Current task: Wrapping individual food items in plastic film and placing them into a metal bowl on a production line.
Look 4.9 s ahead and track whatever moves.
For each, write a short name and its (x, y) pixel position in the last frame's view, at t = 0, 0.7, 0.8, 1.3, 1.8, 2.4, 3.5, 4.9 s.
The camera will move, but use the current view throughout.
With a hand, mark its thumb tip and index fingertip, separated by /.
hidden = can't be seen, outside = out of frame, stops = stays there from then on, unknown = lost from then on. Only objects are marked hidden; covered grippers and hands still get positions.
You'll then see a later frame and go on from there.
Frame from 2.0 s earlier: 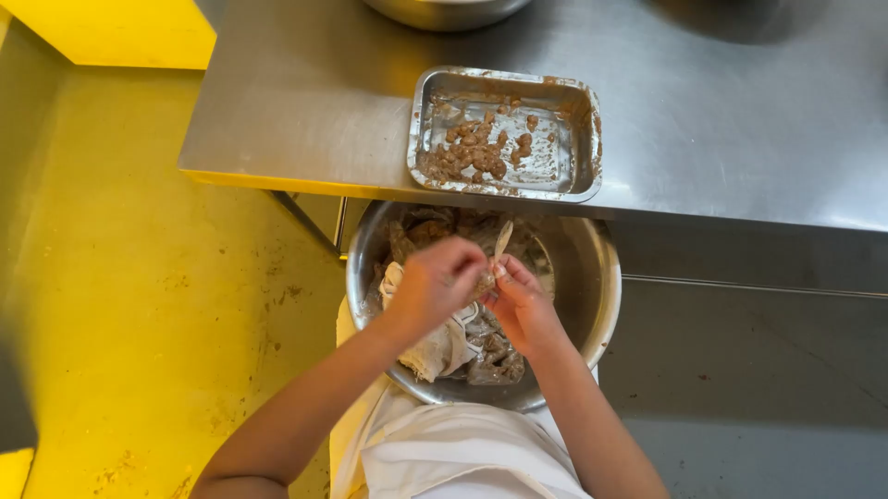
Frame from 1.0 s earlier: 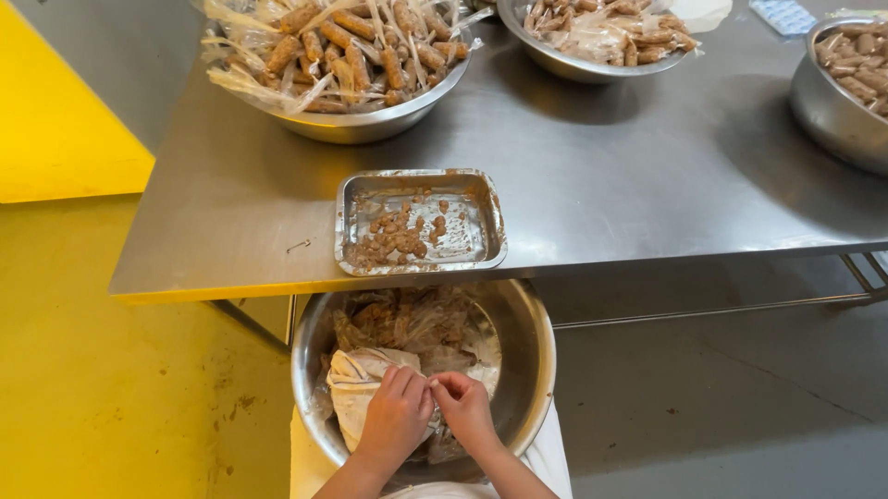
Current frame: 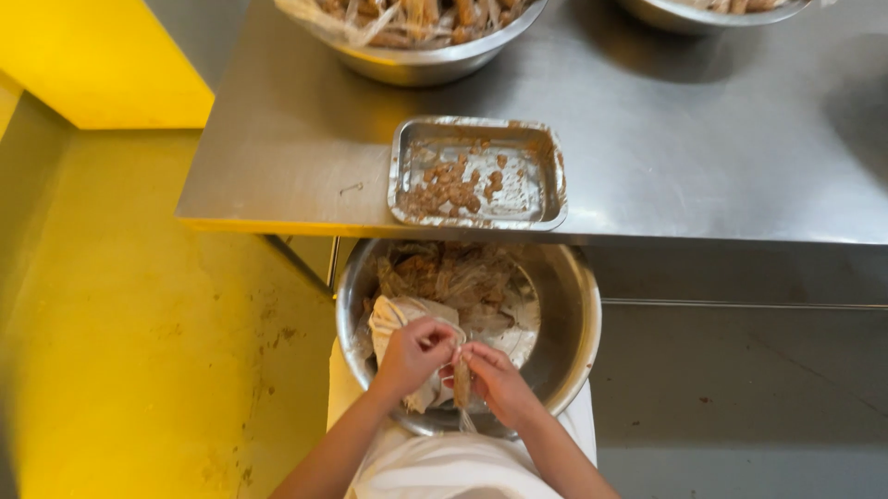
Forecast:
cream cloth with dark stripe: (402, 333) (431, 341) (435, 334) (418, 340) stops
film-wrapped brown roll: (461, 380) (445, 360) (460, 343) hidden hidden hidden hidden hidden
film-wrapped brown roll: hidden hidden hidden (491, 334) (500, 322) (496, 338) (518, 323) (478, 354)
left hand: (453, 344)/(457, 345) (422, 330)/(428, 318) (407, 324)/(415, 298) (461, 170)/(464, 106) (497, 269)/(507, 281) (473, 291)/(480, 262) (432, 318)/(437, 269) (480, 355)/(479, 342)
right hand: (461, 354)/(449, 358) (450, 362)/(444, 370) (478, 344)/(468, 349) (500, 327)/(492, 328) (504, 293)/(495, 285) (495, 323)/(488, 344) (507, 321)/(504, 331) (486, 346)/(477, 343)

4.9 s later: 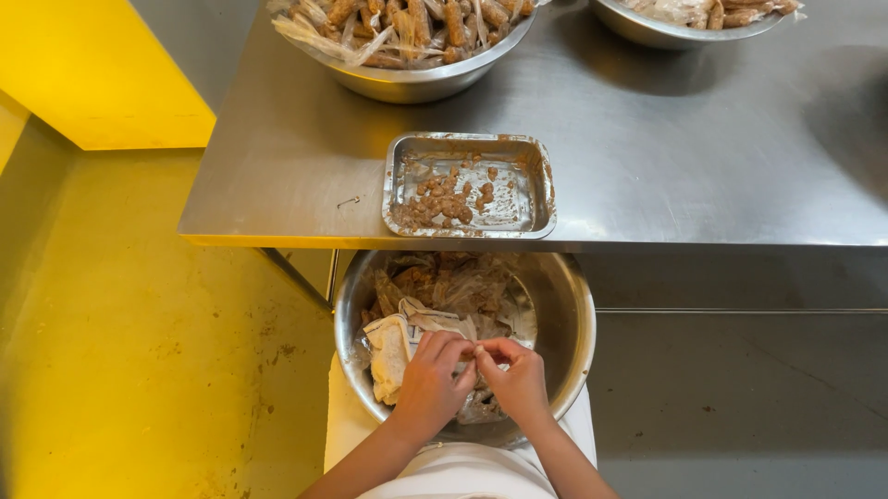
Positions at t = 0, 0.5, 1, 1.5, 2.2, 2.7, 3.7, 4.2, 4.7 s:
cream cloth with dark stripe: (402, 347) (402, 347) (402, 347) (435, 343) (424, 324) stops
film-wrapped brown roll: (473, 360) (465, 367) (462, 381) (465, 365) (481, 343) (463, 264) hidden hidden (405, 46)
film-wrapped brown roll: hidden hidden hidden hidden hidden hidden (483, 336) (489, 347) (498, 347)
left hand: (475, 361)/(473, 349) (467, 364)/(463, 367) (457, 359)/(459, 362) (463, 366)/(466, 358) (487, 372)/(483, 324) (486, 275)/(494, 253) (491, 273)/(501, 293) (437, 270)/(449, 269) (494, 353)/(489, 343)
right hand: (481, 353)/(473, 350) (466, 366)/(470, 357) (460, 377)/(456, 384) (465, 365)/(459, 377) (492, 338)/(480, 332) (499, 317)/(505, 309) (489, 311)/(482, 300) (489, 324)/(484, 337) (502, 352)/(492, 347)

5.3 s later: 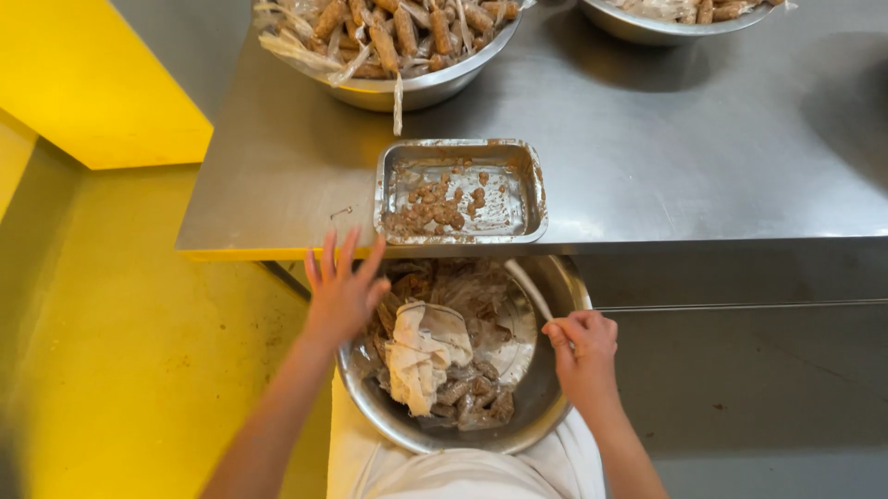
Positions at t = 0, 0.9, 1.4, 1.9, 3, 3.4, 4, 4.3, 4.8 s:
cream cloth with dark stripe: (425, 353) (425, 353) (425, 353) (425, 353) (441, 359) (442, 385) stops
film-wrapped brown roll: (558, 330) (463, 336) (467, 356) (470, 377) (462, 379) (447, 264) hidden hidden hidden
film-wrapped brown roll: hidden hidden hidden hidden hidden hidden (457, 306) (484, 331) (464, 355)
left hand: (389, 280)/(382, 234) (459, 324)/(457, 310) (461, 353)/(459, 350) (463, 375)/(464, 370) (419, 349)/(424, 354) (436, 270)/(436, 228) (453, 296)/(461, 272) (494, 315)/(491, 302) (440, 272)/(452, 299)
right hand: (554, 327)/(544, 330) (478, 332)/(475, 325) (470, 354)/(473, 342) (476, 374)/(466, 368) (454, 385)/(439, 376) (477, 296)/(486, 283) (464, 290)/(459, 298) (486, 276)/(479, 284) (463, 322)/(456, 331)

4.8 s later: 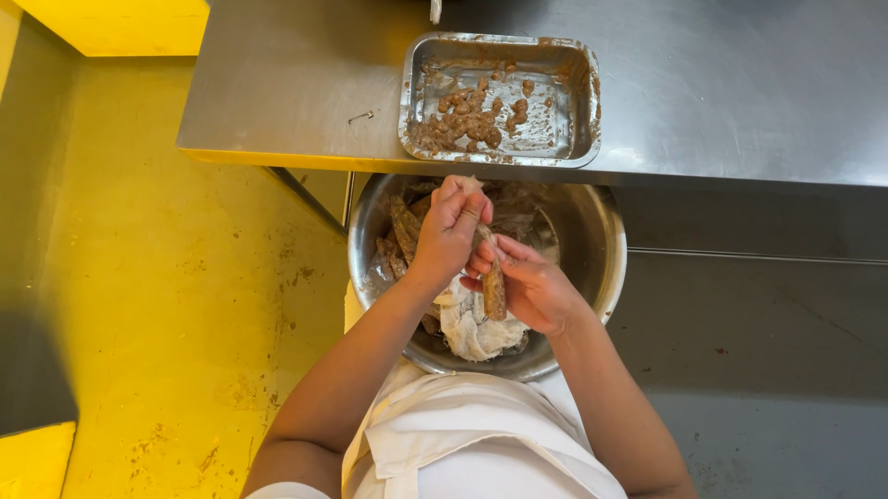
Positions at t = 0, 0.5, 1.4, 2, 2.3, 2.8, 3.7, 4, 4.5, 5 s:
cream cloth with dark stripe: (476, 322) (476, 322) (476, 322) (476, 322) (476, 322) (476, 322) (476, 322) (476, 322) (513, 267) (563, 260)
film-wrapped brown roll: (494, 287) (501, 293) (587, 271) (500, 240) (493, 258) (496, 261) (518, 252) (507, 297) (534, 248) (559, 255)
left hand: (475, 193)/(486, 225) (491, 274)/(512, 246) (396, 174)/(432, 123) (508, 260)/(516, 258) (490, 247)/(490, 255) (493, 264)/(490, 253) (507, 250)/(509, 247) (480, 252)/(479, 243) (531, 231)/(534, 219) (570, 232)/(572, 223)
right hand: (497, 251)/(488, 260) (496, 266)/(482, 270) (592, 259)/(576, 269) (520, 225)/(517, 234) (492, 262)/(493, 255) (503, 251)/(500, 245) (523, 249)/(514, 242) (509, 267)/(499, 272) (540, 248)/(531, 252) (559, 273)/(552, 267)

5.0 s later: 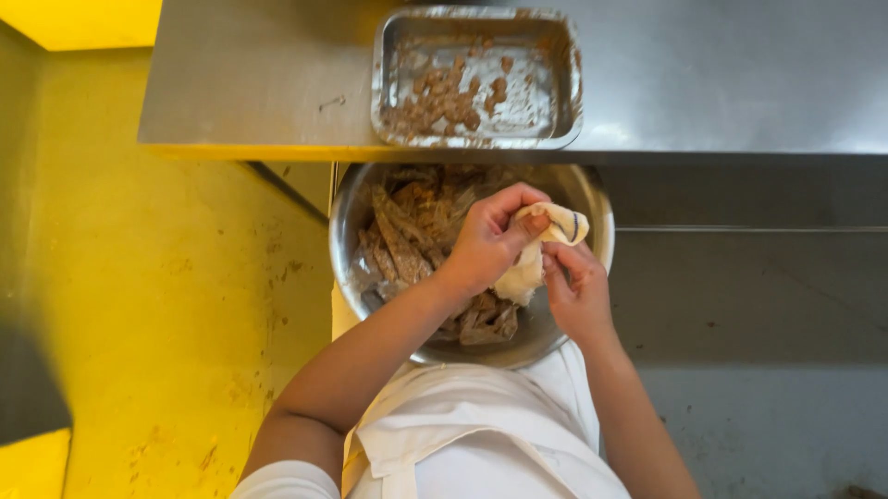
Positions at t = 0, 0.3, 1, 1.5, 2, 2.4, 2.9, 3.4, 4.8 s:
cream cloth with dark stripe: (538, 247) (514, 244) stops
film-wrapped brown roll: hidden hidden (467, 257) (475, 286) (478, 248) (488, 256) (482, 256) (497, 234) (622, 284)
left hand: (553, 214)/(555, 205) (568, 290)/(568, 220) (444, 277)/(434, 270) (461, 184)/(472, 200) (472, 209)/(480, 238) (410, 146)/(404, 144) (357, 167)/(366, 166) (494, 244)/(487, 249) (425, 142)/(426, 147)
right hand: (545, 256)/(538, 251) (570, 232)/(559, 220) (479, 251)/(472, 256) (483, 246)/(469, 249) (483, 249)/(460, 243) (494, 257)/(481, 278) (501, 237)/(489, 234) (505, 228)/(496, 224) (635, 274)/(612, 293)

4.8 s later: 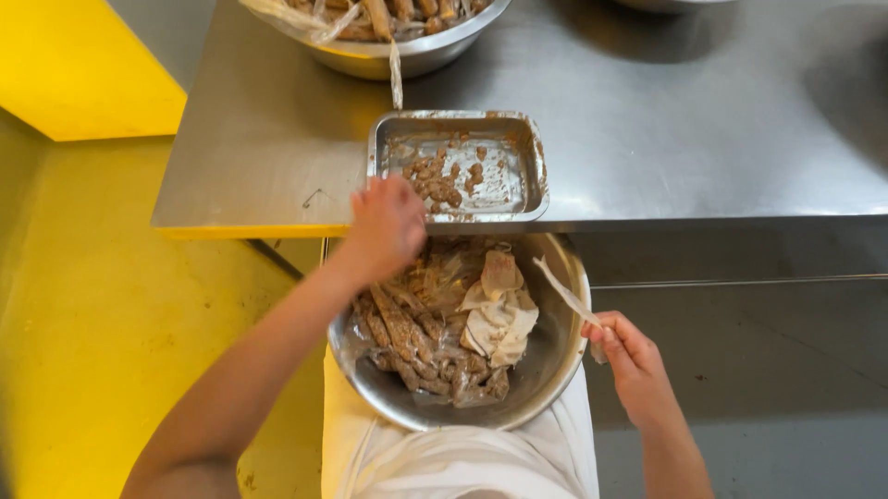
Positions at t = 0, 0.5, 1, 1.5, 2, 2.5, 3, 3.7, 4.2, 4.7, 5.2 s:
cream cloth with dark stripe: (498, 310) (498, 310) (498, 310) (498, 310) (498, 310) (509, 298) (497, 300) (493, 277) stops
film-wrapped brown roll: (595, 337) (455, 360) (461, 349) (472, 355) (465, 355) (541, 348) (493, 312) (431, 253) hidden hidden hidden
left hand: (415, 219)/(415, 223) (459, 340)/(468, 353) (455, 336)/(467, 343) (464, 359)/(466, 359) (466, 351)/(469, 351) (513, 348)/(509, 334) (494, 286)/(500, 287) (428, 263)/(433, 253) (449, 301)/(437, 294) (415, 247)/(424, 263) (452, 324)/(451, 313)
right hand: (605, 327)/(588, 346) (454, 336)/(454, 340) (462, 353)/(458, 346) (477, 350)/(469, 337) (468, 352)/(466, 347) (546, 323)/(538, 330) (500, 308)/(497, 319) (448, 313)/(441, 311) (450, 289)/(442, 299) (452, 309)/(449, 316) (459, 319)/(462, 327)

